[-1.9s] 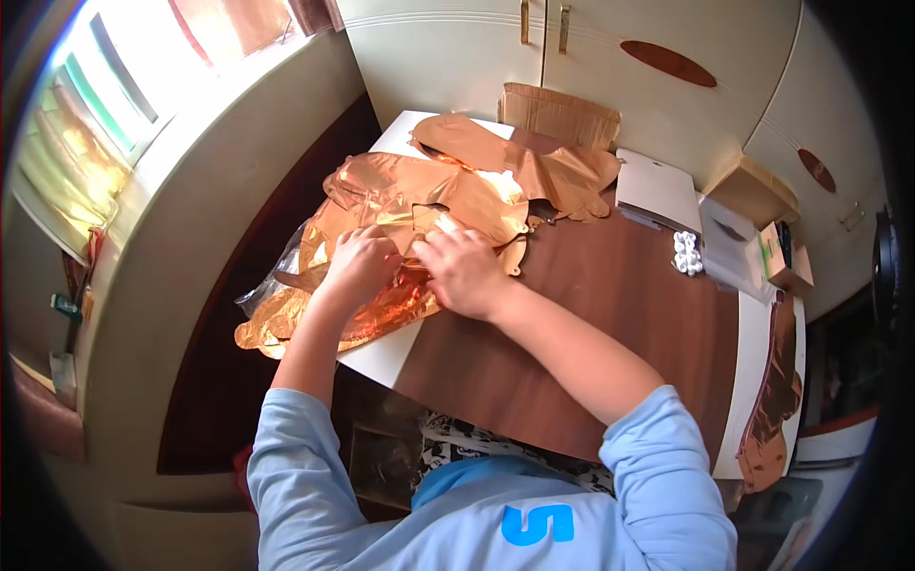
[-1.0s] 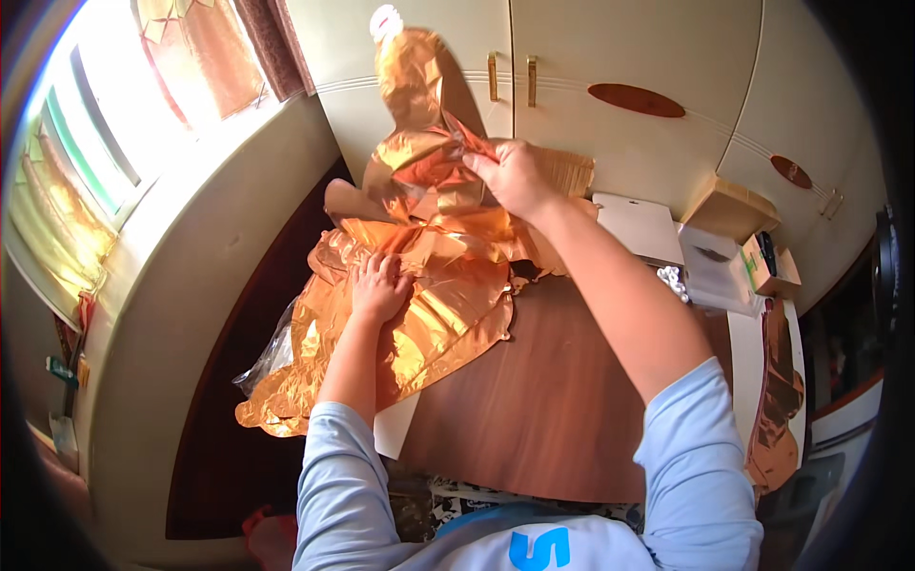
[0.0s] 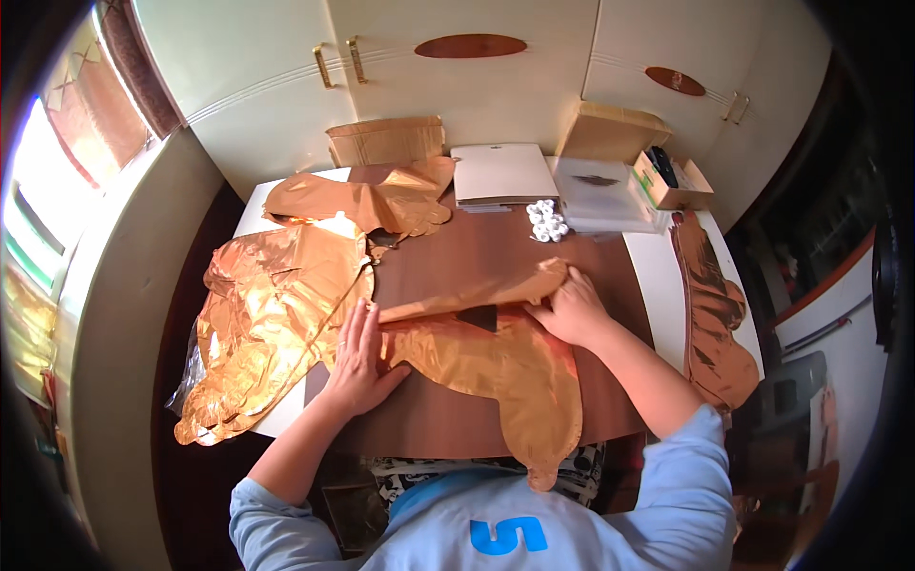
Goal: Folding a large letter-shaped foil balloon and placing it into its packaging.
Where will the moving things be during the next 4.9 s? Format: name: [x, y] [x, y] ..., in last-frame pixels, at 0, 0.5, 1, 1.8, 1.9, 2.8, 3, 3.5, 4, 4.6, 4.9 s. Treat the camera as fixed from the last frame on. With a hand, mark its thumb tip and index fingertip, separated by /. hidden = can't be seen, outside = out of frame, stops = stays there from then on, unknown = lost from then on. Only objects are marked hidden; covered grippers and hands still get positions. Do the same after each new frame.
gold foil letter A balloon: [479, 343] [490, 357] [509, 349] stops
copper foil letter B balloon: [712, 314] [712, 314] [712, 314] [698, 306] [696, 306] [787, 363] [821, 428] [858, 387] [740, 293] [495, 328] [509, 342]
left hand: [405, 372]/[382, 310] [415, 416]/[406, 382] [452, 347]/[453, 303] [463, 339]/[459, 294] [466, 334]/[463, 290] [692, 325]/[684, 272] [689, 328]/[683, 273] [689, 326]/[682, 271] [647, 294]/[650, 248] [436, 368]/[437, 330] [434, 371]/[435, 334]
right hand: [532, 309]/[536, 277] [532, 312]/[526, 274] [547, 324]/[541, 286] [688, 261]/[696, 267] [689, 261]/[694, 267] [817, 356]/[816, 353] [855, 413]/[856, 410] unknown

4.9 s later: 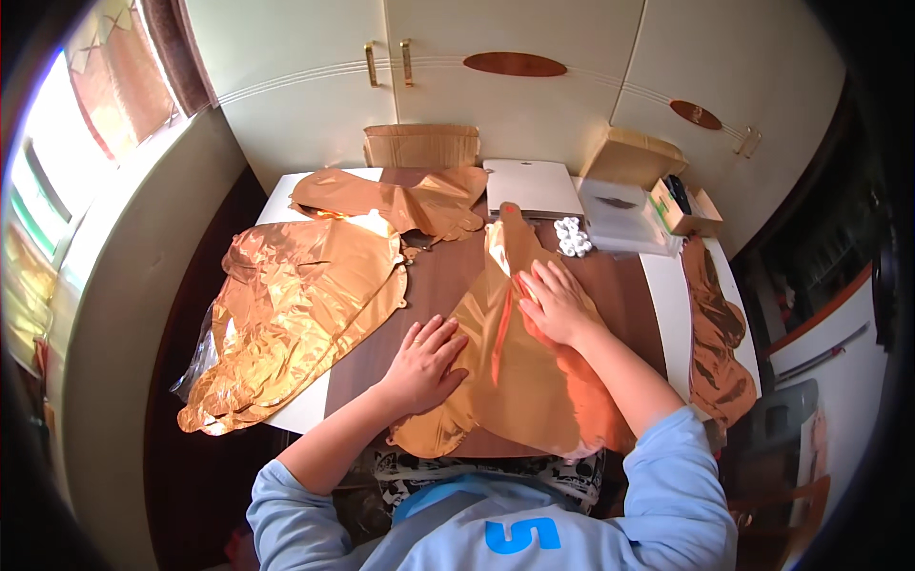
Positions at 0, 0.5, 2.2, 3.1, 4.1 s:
left hand: [460, 373]/[464, 336] [436, 240]/[443, 217] [450, 211]/[450, 204] [444, 221]/[453, 217] [450, 213]/[449, 204]
right hand: [524, 300]/[524, 274] [519, 288]/[519, 259] [466, 199]/[468, 201] [474, 222]/[474, 223] [464, 202]/[462, 199]

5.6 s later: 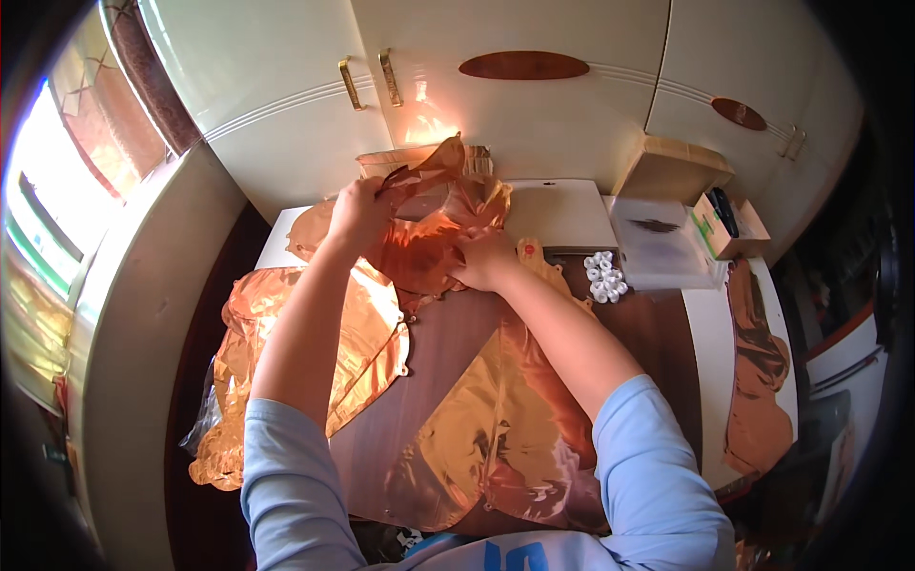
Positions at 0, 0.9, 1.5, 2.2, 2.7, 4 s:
copper foil letter R balloon: [415, 200] [263, 195] [183, 135] [462, 242] [562, 233] [549, 406]
left hand: [401, 191]/[391, 198] [172, 129]/[173, 135] [151, 115]/[155, 122] [453, 188]/[446, 184] [502, 480]/[524, 460] [494, 467]/[496, 412]
right hand: [446, 263]/[457, 247] [441, 275]/[445, 243] [442, 235]/[455, 198] [477, 173]/[475, 159] [657, 88]/[665, 93] [595, 511]/[589, 500]

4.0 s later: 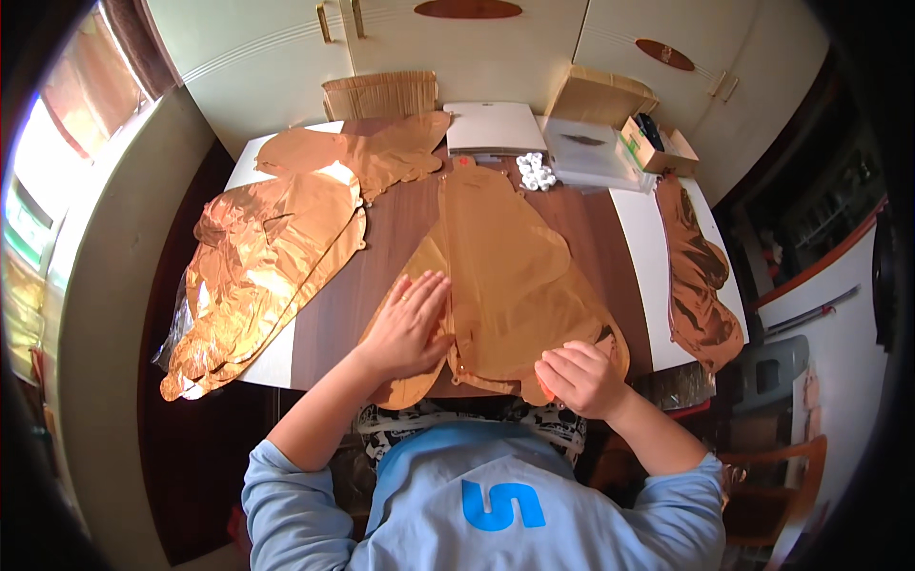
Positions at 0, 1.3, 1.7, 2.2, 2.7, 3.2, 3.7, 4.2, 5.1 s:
left hand: [448, 338]/[445, 280] [450, 338]/[458, 294] [464, 318]/[463, 282] [483, 303]/[482, 272] [479, 307]/[480, 272] [482, 309]/[481, 270] [483, 308]/[483, 270] [487, 307]/[494, 261] [479, 316]/[486, 269]
right hand: [551, 378]/[542, 364] [538, 401]/[534, 385] [541, 397]/[540, 387] [558, 362]/[556, 327] [539, 244]/[554, 242] [532, 260]/[529, 233] [515, 272]/[507, 234] stops

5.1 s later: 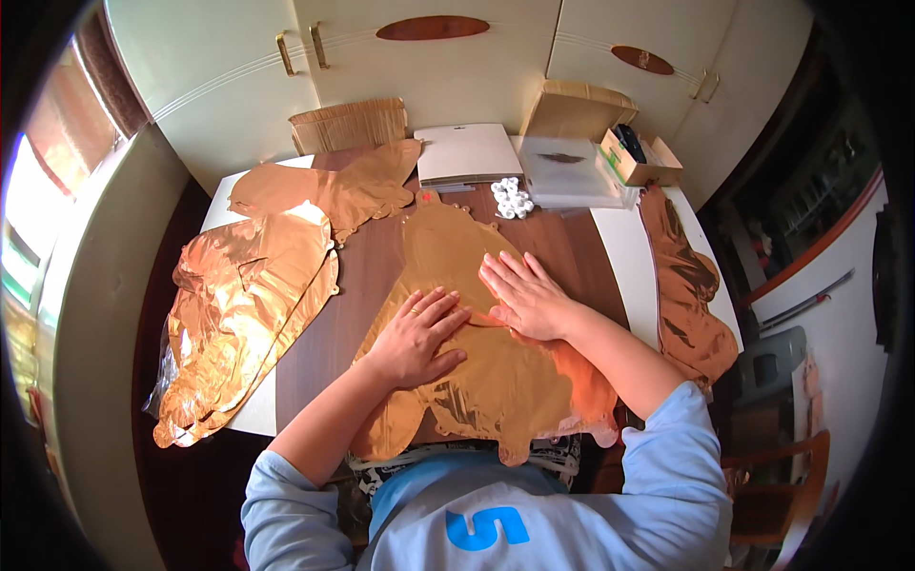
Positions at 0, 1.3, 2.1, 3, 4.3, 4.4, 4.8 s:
left hand: [461, 354]/[466, 306] [403, 363]/[392, 313] [462, 353]/[466, 308] [464, 351]/[466, 308] [430, 371]/[422, 315] [430, 369]/[422, 314] [440, 357]/[425, 302]

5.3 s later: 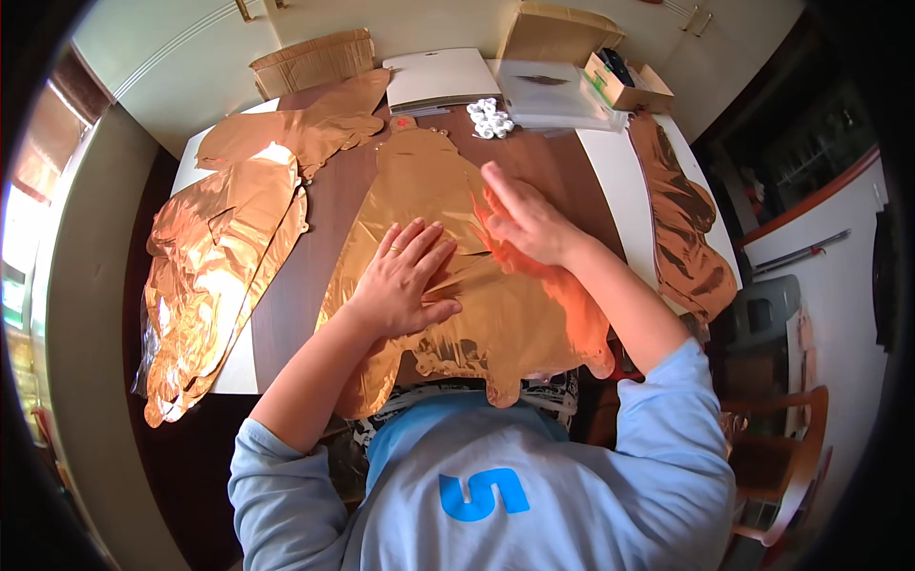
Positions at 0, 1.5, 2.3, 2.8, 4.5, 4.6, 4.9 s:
right hand: [487, 224]/[485, 173] [546, 353]/[547, 348] [482, 395]/[477, 373] [507, 325]/[502, 286] [498, 331]/[495, 283] stops

